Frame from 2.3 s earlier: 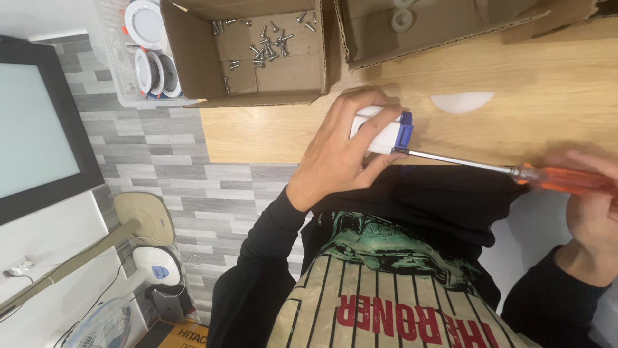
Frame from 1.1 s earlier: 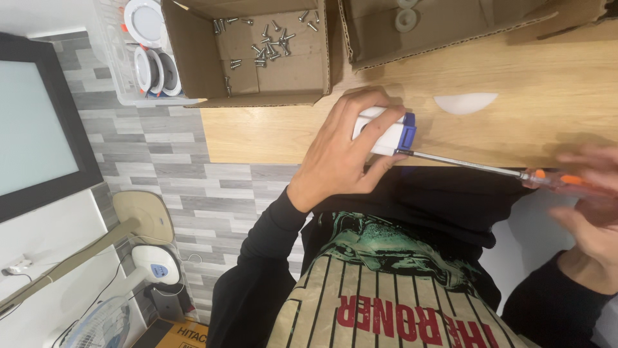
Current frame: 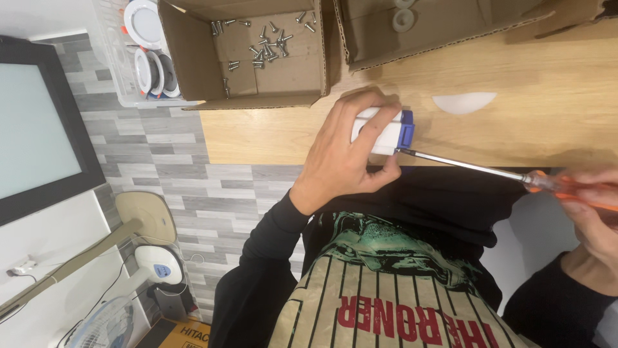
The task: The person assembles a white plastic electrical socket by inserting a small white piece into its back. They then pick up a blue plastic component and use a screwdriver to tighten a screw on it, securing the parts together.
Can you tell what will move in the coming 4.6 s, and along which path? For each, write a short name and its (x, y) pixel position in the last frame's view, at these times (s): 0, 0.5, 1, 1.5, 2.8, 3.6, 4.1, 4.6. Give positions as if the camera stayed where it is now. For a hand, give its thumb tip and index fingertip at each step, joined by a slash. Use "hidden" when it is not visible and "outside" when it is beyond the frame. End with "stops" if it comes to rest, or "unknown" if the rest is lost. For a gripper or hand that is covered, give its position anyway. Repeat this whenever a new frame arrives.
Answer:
white socket block with blue cap: (384, 130) (386, 130) (385, 131) (385, 131) (390, 141) (385, 154) (390, 142) (388, 143)
orange-handled screwdriver: (518, 177) (519, 177) (518, 176) (518, 175) (523, 170) (542, 145) (548, 150) (533, 165)
left hand: (392, 149)/(396, 106) (393, 148)/(397, 106) (392, 147)/(396, 106) (393, 147)/(398, 108) (414, 163)/(409, 162) (365, 159)/(352, 134) (409, 161)/(407, 113) (412, 163)/(399, 146)
right hand: (569, 201)/(575, 186) (580, 200)/(582, 182) (592, 196)/(574, 171) (562, 221)/(581, 170) (554, 196)/(576, 196) (612, 181)/(592, 151) outside/(582, 168) outside/(612, 170)

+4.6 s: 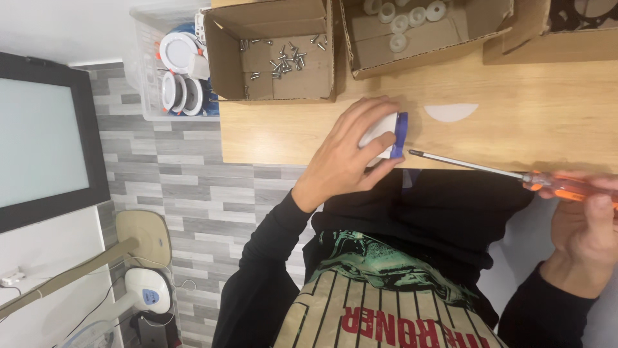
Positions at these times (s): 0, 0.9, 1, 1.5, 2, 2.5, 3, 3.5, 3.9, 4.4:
orange-handled screwdriver: (517, 176) (505, 174) (504, 173) (499, 173) (497, 175) (497, 173) (499, 175) stops
left hand: (404, 155)/(392, 139) (401, 155)/(403, 129) stops
right hand: (598, 198)/(586, 180) (572, 185)/(558, 170) (559, 189)/(561, 169) (536, 195)/(556, 189) (548, 187)/(547, 177) (564, 195)/(554, 169) (539, 193)/(557, 189) (544, 195)/(550, 180) (561, 195)/(548, 171) (536, 200)/(551, 195)

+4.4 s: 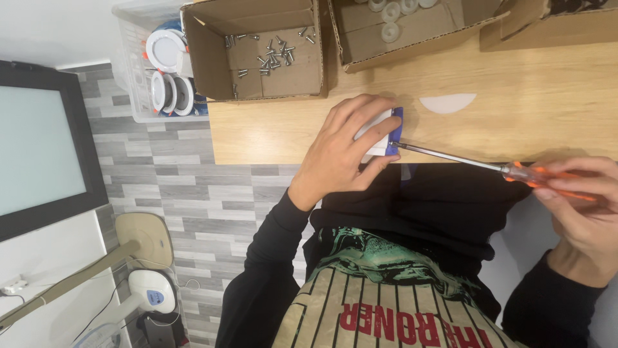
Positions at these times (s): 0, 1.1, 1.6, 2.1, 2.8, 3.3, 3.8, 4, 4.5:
orange-handled screwdriver: (500, 169) (502, 169) (502, 168) (502, 160) (511, 156) (526, 162) (533, 152) (531, 157) (527, 152)
left hand: (397, 153)/(397, 124) (386, 146)/(397, 123) (388, 145)/(396, 124) (389, 142)/(396, 125) (404, 141)/(397, 130) (396, 152)/(392, 143) (304, 85)/(271, 97) (390, 160)/(369, 137) (414, 141)/(401, 110)
right hand: (536, 191)/(552, 185) (554, 181)/(548, 168) (573, 191)/(553, 160) (539, 184)/(566, 167) (548, 173)/(566, 175) (573, 188)/(590, 188) (597, 180)/(611, 162) (615, 177)/(610, 162) (611, 169)/(605, 155)

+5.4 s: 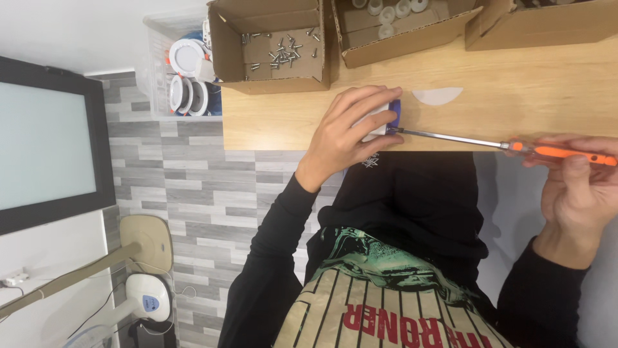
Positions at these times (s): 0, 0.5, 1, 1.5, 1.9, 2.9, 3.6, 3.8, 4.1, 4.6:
orange-handled screwdriver: (505, 145) (502, 152) (500, 155) (496, 153) (493, 151) (497, 156) stops
right hand: (578, 155)/(573, 144) (564, 158)/(553, 149) (531, 181)/(553, 161) (544, 154)/(543, 154) (542, 160)/(542, 143) (548, 154)/(540, 153) (557, 155)/(540, 152) (542, 162)/(547, 153) (528, 173)/(554, 167) (541, 162)/(544, 154)

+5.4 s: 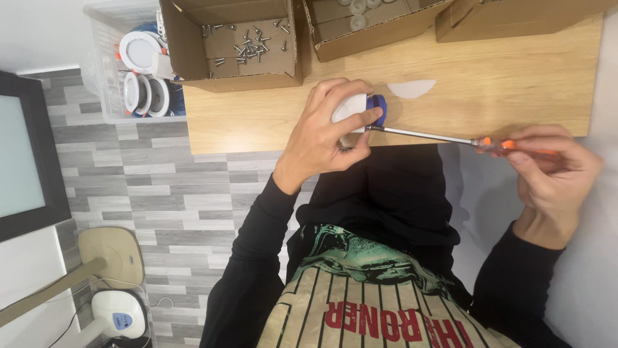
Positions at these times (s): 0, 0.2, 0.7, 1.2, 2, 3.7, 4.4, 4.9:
orange-handled screwdriver: (473, 142) (474, 140) (475, 136) (479, 137) (482, 126) (518, 106) (497, 134) (480, 139)
left hand: (363, 131)/(378, 115) (365, 129)/(376, 115) (365, 126)/(375, 115) (367, 126)/(375, 115) (375, 122)/(377, 117) (316, 95)/(299, 79) (382, 131)/(371, 102) (377, 134)/(373, 114)
right hand: (509, 154)/(517, 147) (505, 158)/(525, 134) (505, 149)/(525, 135) (505, 154)/(521, 149) (521, 137)/(537, 136) (550, 147)/(542, 136) (574, 154)/(540, 135) (555, 156)/(543, 136)

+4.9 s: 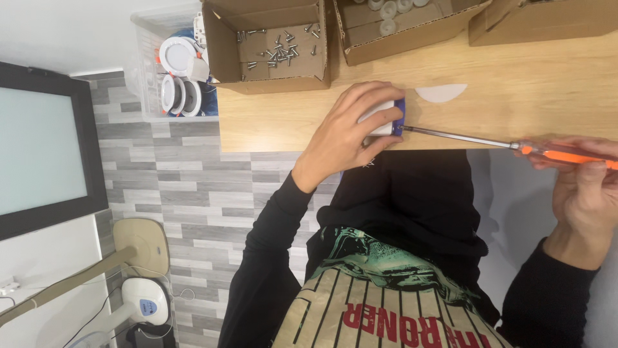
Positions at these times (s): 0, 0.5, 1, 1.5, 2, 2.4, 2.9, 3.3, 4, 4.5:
white socket block with blue cap: (383, 117) (384, 115) (384, 115) (385, 115) (388, 114) (388, 114) (391, 112) (394, 112) stops
orange-handled screwdriver: (513, 145) (507, 146) (504, 147) (500, 149) (502, 142) (501, 146) (497, 148) (501, 144) (506, 145) (501, 143)
right hand: (597, 165)/(584, 143) (590, 148)/(566, 139) (544, 165)/(566, 157) (553, 150)/(550, 147) (531, 166)/(550, 137) (540, 156)/(558, 150) (549, 150)/(548, 145) (536, 166)/(565, 141) (535, 164)/(560, 137) (535, 155)/(560, 141)

